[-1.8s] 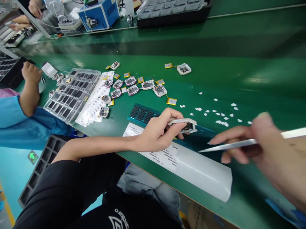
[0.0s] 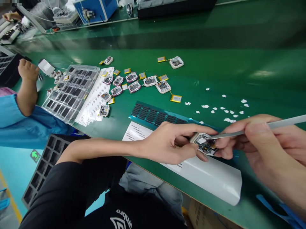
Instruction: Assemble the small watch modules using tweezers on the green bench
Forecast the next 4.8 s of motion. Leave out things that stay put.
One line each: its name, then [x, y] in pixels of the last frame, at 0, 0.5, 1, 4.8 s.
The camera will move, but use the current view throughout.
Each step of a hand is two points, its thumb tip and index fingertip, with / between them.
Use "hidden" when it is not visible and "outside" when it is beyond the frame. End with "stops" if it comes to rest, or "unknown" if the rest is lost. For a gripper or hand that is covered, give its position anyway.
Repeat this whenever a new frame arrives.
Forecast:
white watch module with battery: [205, 144] [205, 145] [205, 146] [155, 68]
left hand: [197, 152]/[219, 135] [198, 150]/[217, 135] [197, 154]/[219, 137] [157, 74]/[168, 82]

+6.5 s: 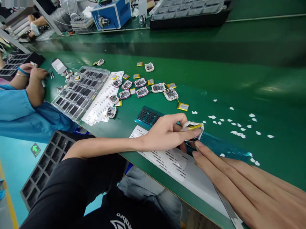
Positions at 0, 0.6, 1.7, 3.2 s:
metal tweezers: [221, 194] [228, 183] [263, 185] [259, 191]
white watch module with battery: [193, 131] [192, 128] [203, 116] [143, 63]
white watch module with battery: [149, 67] [149, 67] [149, 67] [138, 64]
left hand: [221, 133]/[182, 132] [205, 134]/[203, 126] [219, 120]/[198, 108] [143, 58]/[139, 58]
right hand: [208, 179]/[198, 157] [217, 169]/[202, 153] [223, 156]/[237, 149] [218, 154]/[237, 155]

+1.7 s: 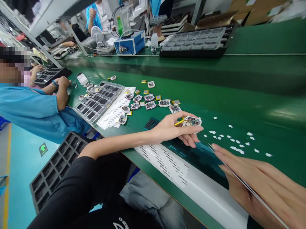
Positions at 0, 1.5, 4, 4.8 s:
metal tweezers: [246, 184] [242, 187] hidden [231, 186]
white watch module with battery: [192, 122] [150, 86] stops
white watch module with battery: [151, 84] [149, 82] [193, 151] [194, 148]
left hand: [213, 132]/[198, 122] [153, 78]/[150, 78] [200, 153]/[209, 161] [203, 147]/[208, 156]

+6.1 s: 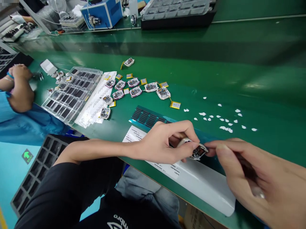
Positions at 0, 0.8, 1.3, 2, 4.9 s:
metal tweezers: [251, 184] [230, 170] [217, 160] [207, 156] hidden
white watch module with battery: [196, 149] [191, 140] [191, 138] [191, 135] [198, 151]
left hand: [199, 152]/[192, 146] [200, 132]/[188, 132] [190, 132]/[192, 133] [189, 132]/[194, 131] [186, 152]/[219, 134]

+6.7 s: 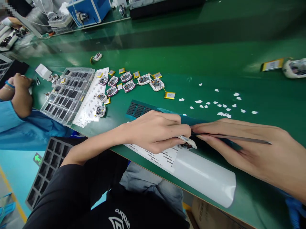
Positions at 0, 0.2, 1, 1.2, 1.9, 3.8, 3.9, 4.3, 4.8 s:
metal tweezers: [232, 138] [232, 144] [243, 153] [245, 155] [221, 173] [229, 160] [228, 161] [227, 156] [245, 140]
white watch module with battery: [187, 142] [185, 141] [173, 97] [177, 103] [183, 112] [126, 55] stops
left hand: [186, 141]/[183, 140] [183, 140]/[180, 139] [170, 95]/[168, 99] [179, 101]/[171, 103] [200, 114]/[171, 115] unknown
right hand: [207, 136]/[195, 134] [209, 141]/[187, 138] unknown

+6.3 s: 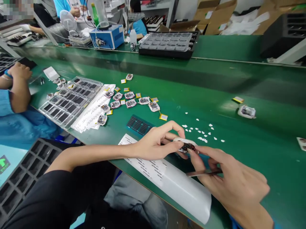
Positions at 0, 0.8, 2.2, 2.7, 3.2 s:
metal tweezers: [205, 172] [194, 175] [191, 177] hidden hidden
white watch module with battery: [185, 145] [176, 148] [172, 154] stops
left hand: [187, 145]/[183, 140] [180, 144]/[187, 146] [175, 148]/[179, 156] [175, 150]/[178, 157] [175, 149]/[179, 155]
right hand: [192, 148]/[196, 150] [183, 150]/[180, 148] [204, 157]/[181, 146] unknown

